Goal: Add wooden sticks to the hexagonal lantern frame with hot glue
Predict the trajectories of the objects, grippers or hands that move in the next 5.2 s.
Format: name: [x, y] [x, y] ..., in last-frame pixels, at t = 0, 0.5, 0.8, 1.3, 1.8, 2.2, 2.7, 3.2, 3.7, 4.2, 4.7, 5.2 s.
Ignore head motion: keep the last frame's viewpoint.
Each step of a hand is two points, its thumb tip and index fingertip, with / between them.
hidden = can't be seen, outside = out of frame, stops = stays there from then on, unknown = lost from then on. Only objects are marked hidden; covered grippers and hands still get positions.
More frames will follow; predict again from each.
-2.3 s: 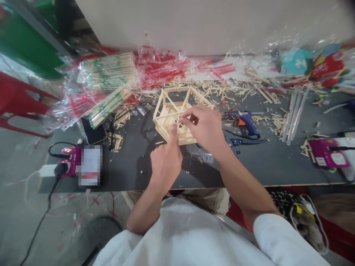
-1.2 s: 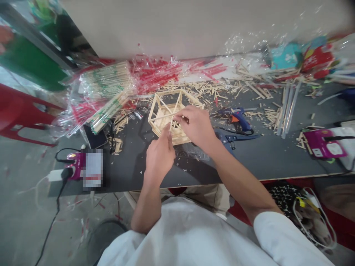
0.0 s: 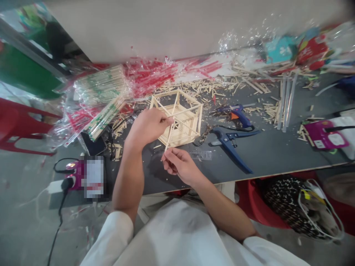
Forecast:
thin wooden stick: [169, 136] [168, 138] [169, 137] [169, 137] [170, 138] [171, 135] [172, 133] [171, 133] [169, 133] [168, 138] [172, 144] [184, 148]
left hand: [172, 122]/[164, 134] [172, 124]/[170, 129] [173, 124]/[171, 128] [172, 123]/[170, 129] [173, 122]/[165, 134] [172, 123]/[164, 133] [172, 122]/[165, 131] [173, 123]/[168, 131] [172, 122]/[171, 129] [167, 122]/[168, 129] [175, 133]/[171, 143] [183, 163]/[188, 157]
right hand: [164, 150]/[165, 161] [164, 148]/[164, 161] [164, 147]/[161, 158] [165, 147]/[162, 159] [167, 149]/[164, 149] [167, 148]/[168, 144] [169, 147]/[170, 148] [169, 146]/[174, 151] [166, 146]/[170, 152] [166, 145]/[170, 149] [169, 156]/[174, 162] [190, 155]/[190, 158]

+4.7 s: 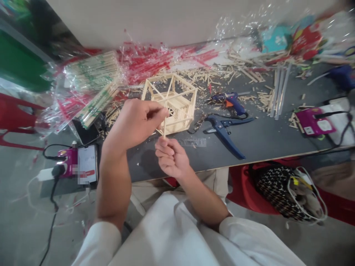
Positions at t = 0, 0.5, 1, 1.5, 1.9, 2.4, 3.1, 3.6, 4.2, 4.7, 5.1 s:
thin wooden stick: [165, 126] [178, 134] [171, 136] [172, 135] [173, 135] [173, 135] [173, 136] [173, 136] [172, 136] [175, 138] [176, 141]
left hand: [166, 113]/[163, 124] [177, 146]/[182, 141] [166, 144]/[171, 138] [167, 143]/[171, 136] [167, 143]/[171, 136] [166, 144]/[171, 136] [167, 144]/[172, 136] [167, 144]/[172, 135] [167, 143]/[172, 136] [169, 141]/[171, 137] [173, 143]/[173, 141]
right hand: [161, 139]/[167, 146] [184, 141]/[184, 145] [178, 141]/[177, 145] [179, 141]/[180, 146] [178, 141]/[178, 145] [179, 142]/[177, 145] [179, 142]/[179, 146] [179, 142]/[178, 146] [179, 143]/[176, 145] [183, 143]/[181, 137] [227, 144]/[235, 119]

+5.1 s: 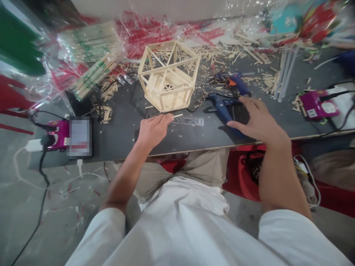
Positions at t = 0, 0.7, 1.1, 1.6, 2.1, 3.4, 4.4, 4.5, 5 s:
thin wooden stick: [174, 117] [174, 116] [174, 115] [173, 115] [172, 115] [173, 115] [169, 116] [169, 116] [157, 130]
blue hand cutter: [227, 109] [224, 109] [208, 110] [186, 117] [177, 122] [179, 120] [183, 125] [183, 124] [172, 139]
left hand: [171, 117]/[171, 118] [170, 119]/[175, 116] [171, 119]/[175, 116] [169, 119]/[174, 117] [168, 119]/[171, 121] [168, 119]/[172, 116] [166, 122]/[170, 116] [166, 121]/[170, 115] [153, 136]/[159, 138]
right hand: [227, 121]/[237, 98] [231, 117]/[239, 109] [215, 131]/[218, 126] [192, 137]/[191, 124] [187, 139]/[186, 124] [188, 137]/[185, 123] [187, 135]/[187, 132] [186, 134]/[189, 133] [173, 147]/[184, 143]

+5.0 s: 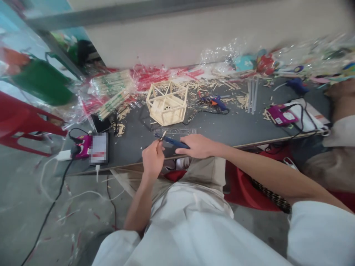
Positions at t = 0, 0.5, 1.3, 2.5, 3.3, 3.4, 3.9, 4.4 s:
thin wooden stick: [161, 139] [147, 145] [145, 140] [154, 139] [146, 145] [144, 145] [145, 135] [161, 102]
blue hand cutter: [172, 142] [158, 145] [156, 137] [163, 136] [163, 134] [165, 134] [206, 126] [220, 120]
left hand: [159, 143]/[163, 145] [146, 147]/[150, 153] [145, 141]/[149, 144] [153, 141]/[157, 146] [147, 143]/[151, 144] [146, 142]/[150, 143] [144, 124]/[145, 130] [162, 98]/[159, 103]
right hand: [174, 151]/[183, 149] [160, 151]/[171, 151] [159, 144]/[162, 144] [162, 138]/[176, 146] [160, 136]/[176, 141] [164, 136]/[180, 140] [207, 130]/[215, 129] [220, 126]/[230, 117]

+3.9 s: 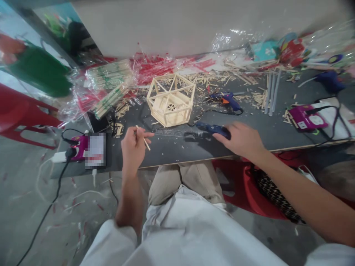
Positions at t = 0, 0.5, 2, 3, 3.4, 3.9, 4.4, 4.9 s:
thin wooden stick: [144, 140] [163, 101] [169, 96] [164, 109] stops
blue hand cutter: [214, 130] [230, 122] [220, 113] stops
left hand: [142, 127]/[144, 133] [164, 95]/[161, 102] [169, 99]/[162, 106] [170, 102]/[161, 105] [170, 101]/[163, 107] stops
right hand: [215, 134]/[224, 132] [230, 128]/[243, 118] [173, 94]/[174, 96] [171, 117]/[166, 123] [172, 118]/[165, 124] [172, 120]/[165, 123] [171, 119]/[168, 125] [174, 124]/[161, 121]

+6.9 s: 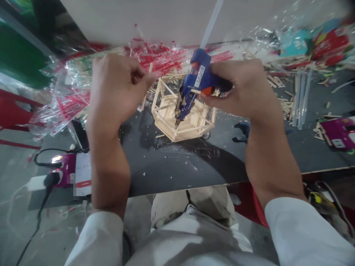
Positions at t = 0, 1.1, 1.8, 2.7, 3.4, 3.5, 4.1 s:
thin wooden stick: [147, 87] [148, 86] [151, 86] [154, 87] [156, 92] [157, 93] [163, 116]
blue hot glue gun with orange trigger: [199, 78] [193, 87] [198, 79] [207, 68] [213, 63] [213, 63] [232, 50]
left hand: [155, 77]/[145, 90] [158, 74]/[147, 88] [164, 73]/[154, 85] [167, 75]/[155, 86] [167, 80]/[156, 93] [168, 81]/[158, 94] [171, 102]/[166, 117]
right hand: [200, 93]/[197, 83] [200, 95]/[204, 95] [207, 89]/[208, 91] [211, 81]/[206, 78] [218, 75]/[209, 67] [219, 73]/[210, 66] [227, 72]/[231, 52]

